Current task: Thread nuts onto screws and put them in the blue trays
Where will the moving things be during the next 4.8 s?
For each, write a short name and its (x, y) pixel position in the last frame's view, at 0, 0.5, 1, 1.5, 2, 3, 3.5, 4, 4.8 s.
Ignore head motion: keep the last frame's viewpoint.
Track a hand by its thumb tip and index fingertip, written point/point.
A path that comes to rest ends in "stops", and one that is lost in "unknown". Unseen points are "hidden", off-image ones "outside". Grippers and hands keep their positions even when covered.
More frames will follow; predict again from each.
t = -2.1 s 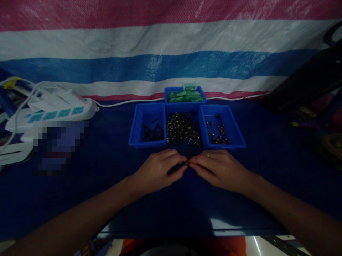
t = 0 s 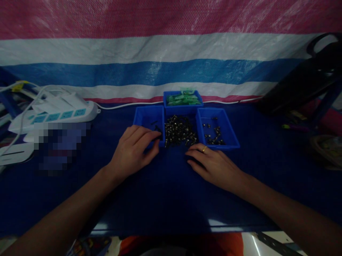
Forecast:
thin black screw: (188, 156) (186, 162) (186, 162) (187, 162) (187, 162) (185, 162) (185, 161) (185, 165) (183, 164)
left hand: (157, 143)/(160, 136) (172, 164)/(176, 151) (170, 157)/(168, 145) (168, 159)/(165, 155) (166, 162)/(167, 160) (170, 169)/(174, 166) (171, 163)/(171, 160) (177, 177)/(183, 173) (179, 168)/(180, 164)
right hand: (191, 163)/(185, 155) (190, 167)/(183, 161) (191, 167)/(184, 162) (190, 168)/(184, 163) (191, 168)/(185, 163) (188, 167)/(182, 159) (188, 167)/(182, 160) (190, 169)/(182, 164) (189, 170)/(188, 168)

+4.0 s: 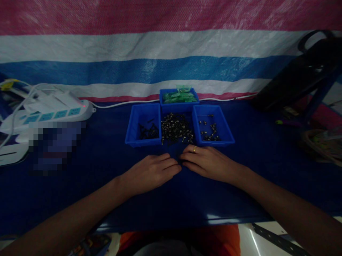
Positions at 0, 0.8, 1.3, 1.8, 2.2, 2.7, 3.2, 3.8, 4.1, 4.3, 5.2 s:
left hand: (174, 173)/(180, 170) (176, 164)/(177, 161) (175, 164)/(178, 159) (175, 163)/(176, 159) (178, 167)/(181, 164) (175, 164)/(180, 160) (175, 162)/(177, 159) stops
right hand: (186, 165)/(179, 161) (186, 166)/(184, 165) (187, 163)/(186, 164) (187, 163)/(185, 162) (185, 166)/(186, 168) (183, 167)/(184, 163) (186, 163)/(184, 161) (186, 163)/(185, 162) (186, 164)/(183, 158) stops

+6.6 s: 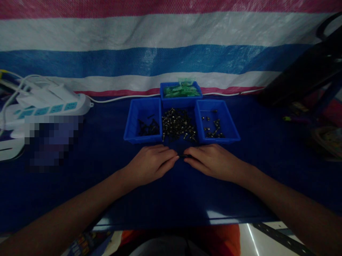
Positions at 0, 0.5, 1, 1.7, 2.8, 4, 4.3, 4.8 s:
thin black screw: (183, 156) (182, 160) (182, 158) (182, 159) (146, 113) (144, 110) stops
small dark metal nut: (178, 155) (180, 159) (178, 156) (178, 157) hidden hidden (206, 118) (204, 118)
left hand: (177, 160)/(176, 161) (178, 164)/(177, 163) (176, 160)/(179, 157) (176, 162)/(178, 161) (143, 112)/(141, 110) (200, 128)/(197, 127) (205, 126)/(200, 125) (171, 151)/(168, 148)
right hand: (187, 162)/(186, 158) (187, 165)/(189, 163) (186, 163)/(191, 164) (187, 164)/(190, 163) (188, 166)/(184, 161) (188, 165)/(186, 162) (189, 162)/(187, 160) (190, 155)/(184, 144)

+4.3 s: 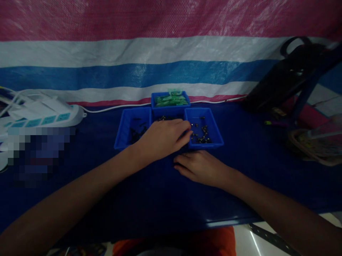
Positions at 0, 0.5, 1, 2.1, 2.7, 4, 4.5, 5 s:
left hand: (190, 134)/(187, 133) (162, 158)/(159, 155) (161, 155)/(156, 155) (169, 167)/(167, 164) (169, 165)/(169, 162) (168, 167)/(168, 164) (167, 167)/(166, 165) (167, 167)/(165, 166)
right hand: (178, 168)/(177, 166) (179, 161)/(175, 150) (179, 167)/(173, 159) (178, 164)/(177, 162) (178, 165)/(178, 163) stops

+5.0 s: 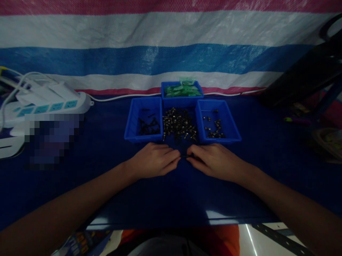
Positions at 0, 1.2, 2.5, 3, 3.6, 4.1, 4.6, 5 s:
small dark metal nut: (180, 156) (182, 164) (181, 162) (180, 159) (181, 156) (183, 155) (182, 157) (182, 158)
left hand: (178, 161)/(175, 159) (179, 168)/(172, 168) (179, 165)/(173, 165) (179, 163)/(174, 162) (179, 160)/(173, 160) (180, 160)/(180, 156) (179, 161)/(185, 157) (179, 161)/(180, 160)

